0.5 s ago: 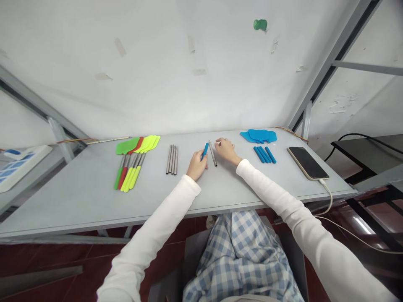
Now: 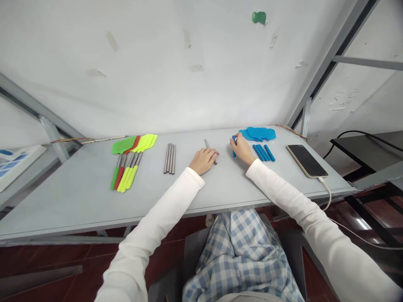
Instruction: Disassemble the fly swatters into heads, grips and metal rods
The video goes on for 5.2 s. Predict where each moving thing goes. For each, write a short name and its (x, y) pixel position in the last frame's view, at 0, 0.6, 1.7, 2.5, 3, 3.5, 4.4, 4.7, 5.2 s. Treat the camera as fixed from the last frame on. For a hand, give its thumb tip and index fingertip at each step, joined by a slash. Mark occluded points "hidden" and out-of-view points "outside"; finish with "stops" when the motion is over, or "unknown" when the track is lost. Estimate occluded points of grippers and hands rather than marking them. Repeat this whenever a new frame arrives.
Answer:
blue grip: (234, 146) (253, 145) (257, 153) stops
metal rod: (210, 151) (177, 154) (174, 158) stops
yellow swatter head: (150, 141) (150, 141) (158, 139) (224, 127) (228, 124) (222, 126) (226, 123) (224, 126) (223, 131)
yellow grip: (132, 177) (132, 177) hidden (220, 166) (222, 171) (219, 172) (222, 173) stops
metal rod: (139, 159) (139, 159) (152, 154) (222, 147) (225, 149) (222, 150) (224, 152) stops
left hand: (215, 155)/(218, 155) (178, 162)/(172, 153) (153, 160)/(149, 161) (225, 140)/(225, 141) (229, 140)/(228, 144) (225, 143)/(222, 146) (228, 140)/(226, 146) (227, 142)/(226, 147) (228, 144)/(224, 149)
right hand: (231, 139)/(232, 138) (252, 146)/(252, 143) (233, 155)/(232, 155) (228, 130)/(225, 136) (229, 129)/(224, 137) (223, 130)/(224, 134) (226, 129)/(217, 139) unknown

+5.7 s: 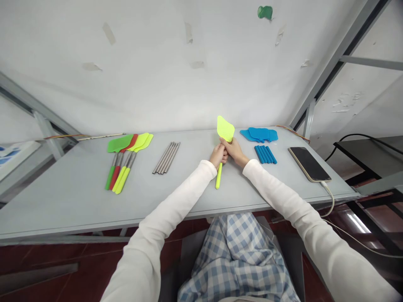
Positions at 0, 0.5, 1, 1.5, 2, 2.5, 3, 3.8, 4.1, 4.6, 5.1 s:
yellow swatter head: (225, 129) (232, 124) (246, 129) (251, 130) (251, 135) stops
yellow grip: (219, 176) (221, 180) (220, 177) (221, 169) (207, 156) (209, 153) (205, 152) (235, 168) (241, 148) hidden hidden
metal rod: (222, 154) (225, 153) (221, 153) (209, 151) (192, 147) (193, 139) (193, 144) (169, 157) (184, 157) (187, 158) (187, 155)
left hand: (227, 143)/(224, 148) (230, 145)/(228, 151) (222, 144)/(225, 146) (207, 137)/(205, 148) (188, 136)/(185, 146) (192, 127)/(186, 135) (189, 130)/(185, 139) (162, 130)/(155, 141) (185, 128)/(182, 138) (185, 128)/(185, 133) (191, 154)/(183, 146)

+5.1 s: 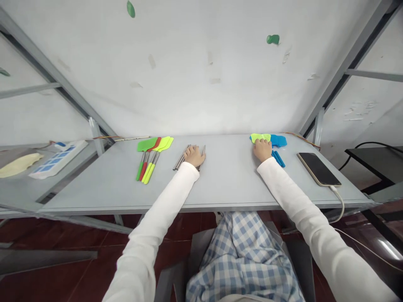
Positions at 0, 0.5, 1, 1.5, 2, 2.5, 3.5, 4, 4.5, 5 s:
metal rod: (202, 156) (194, 152) (189, 156) stops
yellow swatter head: (167, 143) (167, 143) (167, 143) (170, 144) (245, 129) (244, 132) (251, 120) (235, 124) (255, 110) hidden
yellow grip: (150, 174) (150, 174) (150, 174) (177, 173) (217, 171) (234, 175) (229, 183) (247, 189) (229, 196) (232, 189)
metal rod: (156, 158) (156, 158) (179, 155) (201, 152) (230, 149) (237, 155) (240, 151) (241, 158) (223, 161) (220, 159)
left hand: (205, 155)/(199, 148) (192, 158)/(186, 150) (174, 154)/(165, 152) (165, 161)/(163, 161) (232, 152)/(230, 149) (245, 142)/(243, 147) (241, 149)/(243, 152) (240, 128)/(239, 139) (226, 131)/(223, 144) (213, 137)/(210, 144)
right hand: (257, 145)/(257, 144) (255, 143)/(257, 142) (248, 145)/(248, 144) (248, 145)/(247, 144) (247, 136)/(234, 145) (243, 137)/(242, 147) (254, 120)/(250, 130) (240, 117)/(243, 130) (266, 103)/(266, 113) unknown

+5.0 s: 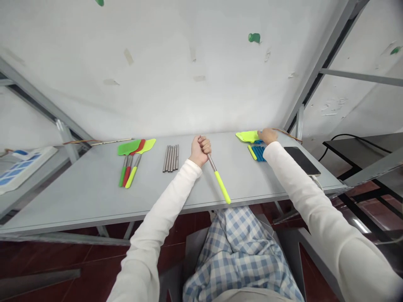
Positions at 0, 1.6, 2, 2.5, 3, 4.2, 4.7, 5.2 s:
yellow grip: (222, 187) (217, 150) (217, 153) (207, 167) (210, 146) (247, 152) (248, 155) (248, 155)
metal rod: (209, 158) (228, 139) (231, 139) (239, 140) (213, 156) (184, 152) (180, 158) (180, 158)
yellow swatter head: (149, 144) (149, 144) (149, 144) (149, 144) (149, 144) (149, 144) (149, 144) (166, 133)
yellow grip: (131, 177) (131, 177) (131, 177) (131, 177) (131, 177) (131, 177) (131, 177) (174, 173)
metal rod: (138, 160) (138, 160) (138, 160) (138, 160) (138, 160) (138, 160) (151, 154) (163, 149)
left hand: (201, 136)/(198, 143) (219, 152)/(219, 157) (221, 158)/(218, 159) (210, 162)/(206, 170) (214, 151)/(216, 148) (183, 160)/(184, 156) (151, 158)/(145, 155) (163, 153)/(164, 151)

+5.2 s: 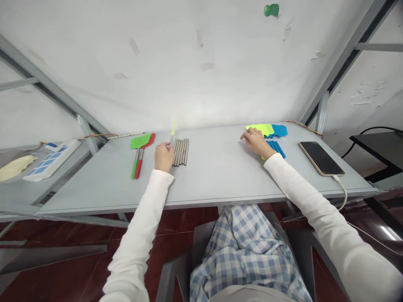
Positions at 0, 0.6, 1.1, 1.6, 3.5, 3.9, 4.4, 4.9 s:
yellow swatter head: (174, 127) (248, 113) (241, 125) (241, 126) (233, 124) (233, 123) stops
yellow grip: (181, 167) (241, 163) (234, 171) stops
metal rod: (171, 143) (244, 141) (237, 149) (236, 149) (232, 148) stops
left hand: (171, 147)/(172, 145) (247, 133)/(247, 140) (242, 139)/(242, 144) (239, 140)/(241, 142) (236, 137)/(234, 144) (237, 135)/(235, 143) stops
right hand: (246, 138)/(241, 139) (248, 123)/(240, 131) unknown

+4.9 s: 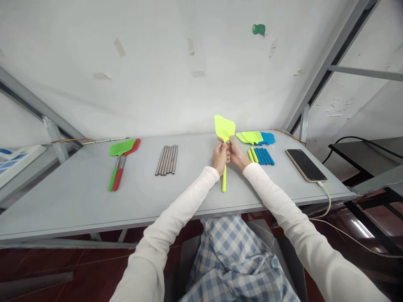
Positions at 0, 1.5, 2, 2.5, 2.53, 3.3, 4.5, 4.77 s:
yellow swatter head: (225, 128) (227, 131) (227, 133) (225, 131) (225, 131) (223, 140) (238, 134) (249, 131)
metal rod: (225, 155) (227, 157) (226, 157) (225, 156) (225, 156) (226, 157) (213, 153) (213, 154)
left hand: (229, 141)/(226, 150) (231, 144)/(228, 152) (229, 146)/(227, 151) (229, 144)/(227, 151) (229, 145)/(227, 151) (230, 144)/(228, 152) (210, 141)/(209, 151) (210, 142)/(209, 151)

